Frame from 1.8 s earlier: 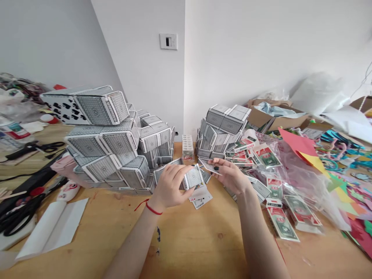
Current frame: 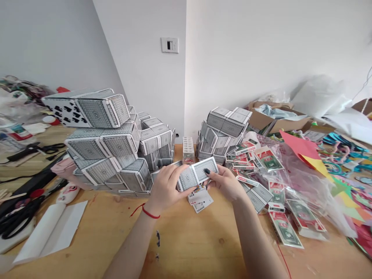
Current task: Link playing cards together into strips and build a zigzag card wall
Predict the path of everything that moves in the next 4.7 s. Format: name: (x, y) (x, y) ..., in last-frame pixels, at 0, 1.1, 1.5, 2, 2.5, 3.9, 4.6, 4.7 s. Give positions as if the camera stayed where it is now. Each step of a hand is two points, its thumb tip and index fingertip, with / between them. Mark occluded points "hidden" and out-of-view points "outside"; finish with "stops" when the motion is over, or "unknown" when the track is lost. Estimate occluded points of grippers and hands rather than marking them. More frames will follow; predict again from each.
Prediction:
linked strip of playing cards: (185, 179) (188, 180) (187, 180) (187, 181) (188, 181) (191, 183) (197, 190) (198, 190)
left hand: (193, 187)/(189, 167) (196, 191)/(191, 170) (195, 191)/(190, 169) (195, 192)/(191, 171) (194, 192)/(190, 171) (190, 182)/(191, 186) (194, 186)/(193, 190) (194, 186)/(193, 189)
right hand: (208, 172)/(205, 172) (213, 174)/(209, 175) (209, 175)/(206, 175) (207, 177)/(205, 177) (205, 177)/(204, 179) (200, 187)/(199, 169) (207, 188)/(201, 194) (207, 188)/(202, 195)

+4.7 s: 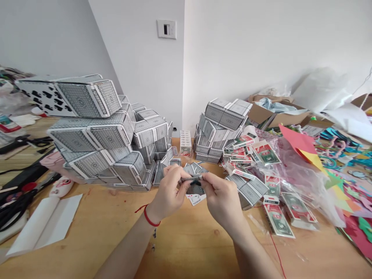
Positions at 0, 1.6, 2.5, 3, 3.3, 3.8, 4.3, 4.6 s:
linked strip of playing cards: (194, 184) (192, 186) (181, 200) (185, 215) (188, 229) (189, 224) (187, 223) (182, 220)
face-up deck of playing cards: hidden (192, 185) (192, 185) (192, 185) (192, 185) (192, 185) (190, 198) (191, 199)
right hand: (204, 182)/(198, 189) (220, 178)/(213, 178) (212, 168)/(205, 162) (208, 172)/(205, 173) (206, 182)/(205, 186) (197, 172)/(194, 164) (194, 179)/(192, 178) (199, 170)/(199, 167)

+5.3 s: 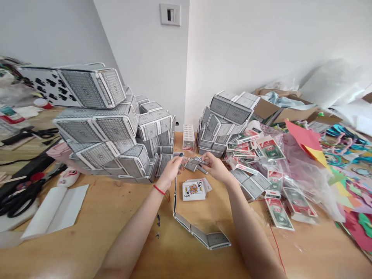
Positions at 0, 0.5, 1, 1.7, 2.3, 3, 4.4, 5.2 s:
linked strip of playing cards: (181, 222) (179, 222) (179, 223) (178, 223) (184, 217) (182, 215) (173, 219) (170, 225)
folded playing card connector: (198, 161) (194, 162) (194, 163) (193, 161) (195, 161) (194, 162) (187, 168) (187, 172)
left hand: (183, 157)/(188, 160) (186, 160)/(191, 160) (189, 162)/(192, 162) (189, 161)/(194, 164) (193, 167)/(197, 160) (191, 166)/(196, 162) (181, 167)/(184, 166) (180, 175)/(183, 174)
right hand: (202, 166)/(202, 162) (200, 168)/(200, 164) (197, 167)/(191, 165) (198, 162)/(196, 162) (204, 159)/(202, 162) (200, 161)/(202, 165) (200, 196)/(197, 180) (205, 183)/(201, 178)

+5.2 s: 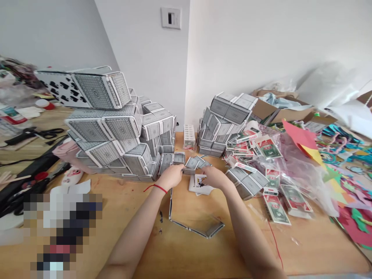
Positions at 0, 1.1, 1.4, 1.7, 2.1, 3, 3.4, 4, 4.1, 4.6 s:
linked strip of playing cards: (173, 221) (173, 221) (172, 222) (172, 222) (173, 224) (178, 229) (175, 225) (179, 219) stops
folded playing card connector: (188, 170) (186, 171) (186, 172) (186, 171) (187, 171) (190, 172) (190, 167) (190, 162) stops
playing card with court figure: (199, 181) (204, 174) (201, 173) (199, 176) (198, 179) (197, 178) stops
left hand: (181, 173)/(184, 172) (180, 169)/(183, 168) (181, 169)/(184, 168) (181, 169)/(183, 169) (181, 168)/(185, 167) (185, 167)/(188, 166) (184, 163)/(187, 162) (186, 158)/(188, 159) stops
right hand: (206, 181)/(202, 176) (210, 169)/(208, 172) (203, 175)/(198, 174) (203, 175)/(199, 174) (200, 175)/(195, 173) (201, 175)/(197, 173) (204, 170)/(201, 170) (206, 164)/(203, 166) stops

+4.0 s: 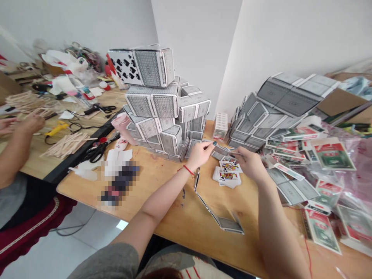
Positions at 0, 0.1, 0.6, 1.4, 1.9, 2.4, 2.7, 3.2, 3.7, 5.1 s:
linked strip of playing cards: (201, 199) (200, 199) (199, 199) (202, 201) (194, 213) (199, 212) stops
playing card with court figure: (230, 164) (230, 164) (231, 164) (228, 163) (225, 158) (223, 159) (220, 161) stops
left hand: (216, 146)/(218, 147) (216, 146)/(217, 147) (216, 145)/(217, 147) (215, 147)/(215, 153) (216, 150)/(220, 155) (216, 153)/(218, 158) stops
right hand: (237, 156)/(233, 157) (237, 155)/(233, 157) (238, 157)/(233, 157) (234, 158)/(230, 159) (228, 161)/(226, 161) (229, 162)/(224, 162) (230, 163)/(223, 166) (226, 163)/(221, 167) (228, 165)/(222, 167) (226, 168)/(221, 167)

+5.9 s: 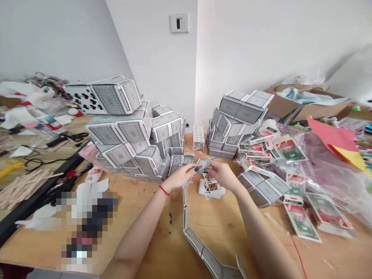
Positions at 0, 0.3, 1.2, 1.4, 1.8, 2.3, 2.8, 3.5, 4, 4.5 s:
linked strip of playing cards: (187, 231) (185, 232) (173, 230) (172, 230) (172, 232) (174, 232) (174, 232) (174, 231) (177, 232) (173, 237)
left hand: (198, 171)/(201, 169) (195, 173)/(197, 175) (194, 173)/(197, 176) (194, 173)/(198, 175) (199, 171)/(200, 175) (200, 172)/(198, 180) (202, 175)/(199, 173) (198, 171)/(198, 174) (195, 175)/(202, 167) (194, 173)/(199, 171)
right hand: (209, 171)/(206, 172) (210, 170)/(206, 174) (211, 175)/(204, 175) (207, 177)/(201, 170) (206, 176)/(196, 166) (206, 174)/(204, 174) (206, 176)/(203, 177) (203, 175)/(200, 178) (206, 171)/(201, 170) (203, 172)/(205, 159)

